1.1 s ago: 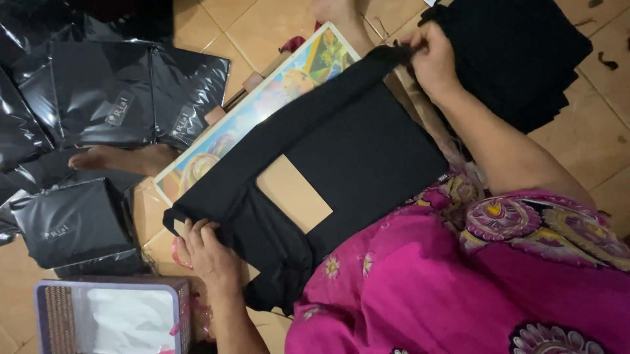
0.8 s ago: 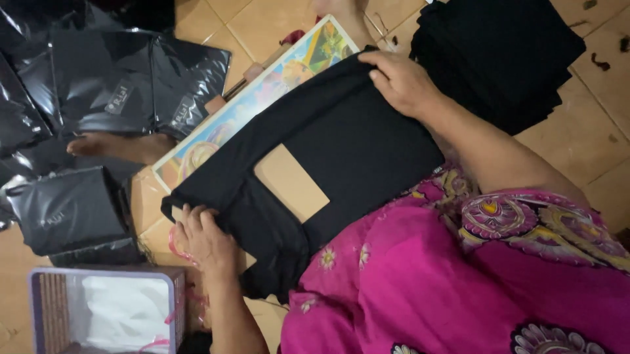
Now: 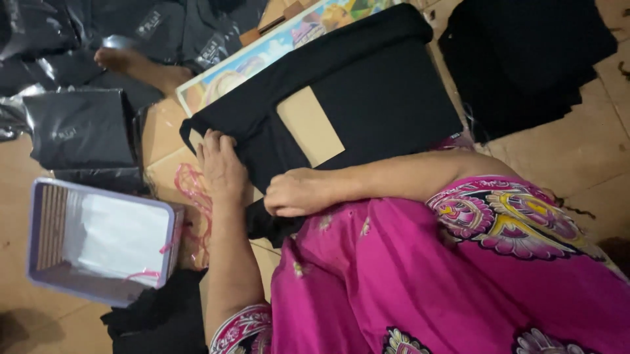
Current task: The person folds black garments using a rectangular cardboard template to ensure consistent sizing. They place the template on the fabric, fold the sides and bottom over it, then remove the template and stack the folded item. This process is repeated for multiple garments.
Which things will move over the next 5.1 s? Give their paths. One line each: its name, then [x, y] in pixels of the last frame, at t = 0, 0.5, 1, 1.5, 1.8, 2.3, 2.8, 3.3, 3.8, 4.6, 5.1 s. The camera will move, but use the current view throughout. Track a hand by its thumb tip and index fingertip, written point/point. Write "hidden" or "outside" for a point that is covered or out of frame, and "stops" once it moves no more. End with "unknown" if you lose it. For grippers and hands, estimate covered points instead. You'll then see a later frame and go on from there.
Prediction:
black long-sleeved garment: [325, 108] [332, 107] [339, 109] [335, 108] [338, 108] [332, 104] [331, 106] [332, 105] [331, 106] [329, 106] [325, 111]
left hand: [231, 154]/[233, 147] [233, 149]/[231, 138] [231, 148]/[229, 142] [235, 148]/[231, 143] [235, 148]/[233, 144] [228, 134]/[226, 135] [229, 139]/[225, 133] [229, 139]/[226, 133] [232, 139]/[226, 136] [217, 130]/[213, 124] [237, 221]/[233, 228]
right hand: [276, 214]/[277, 209] [431, 81]/[433, 74] [465, 74]/[474, 67] [446, 100]/[448, 96] [468, 82]/[478, 75] [463, 22]/[469, 14] [437, 50]/[438, 47] [471, 49]/[476, 44] [448, 51]/[453, 35] [449, 18]/[454, 6] [352, 108]/[346, 105]

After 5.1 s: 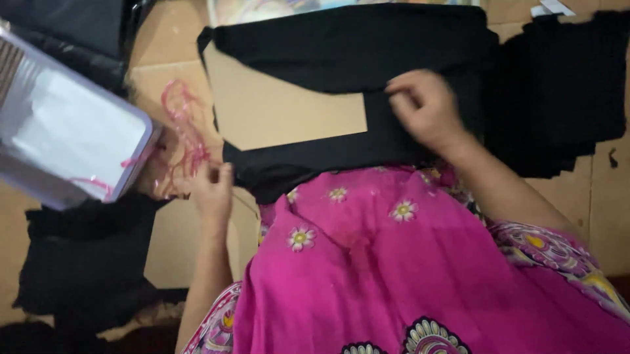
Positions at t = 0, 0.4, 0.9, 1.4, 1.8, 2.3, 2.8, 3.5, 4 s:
black long-sleeved garment: [366, 87] [359, 81] [358, 82] [362, 89] [366, 88] [375, 83] [371, 76] [358, 76] [362, 61]
left hand: [226, 164]/[219, 170] [239, 177]/[237, 184] [259, 183]/[260, 181] [225, 181]/[245, 174] [200, 170]/[234, 153] [221, 126]/[248, 102] [232, 111]/[253, 98] [218, 93]/[237, 101] [222, 94]/[232, 86]
right hand: [398, 95]/[394, 90] [286, 141]/[280, 128] [285, 137]/[285, 126] [288, 145]/[289, 138] [398, 145]/[386, 125] [507, 88]/[509, 79] [506, 60]/[511, 51] [278, 145]/[276, 137] [470, 64]/[471, 44]

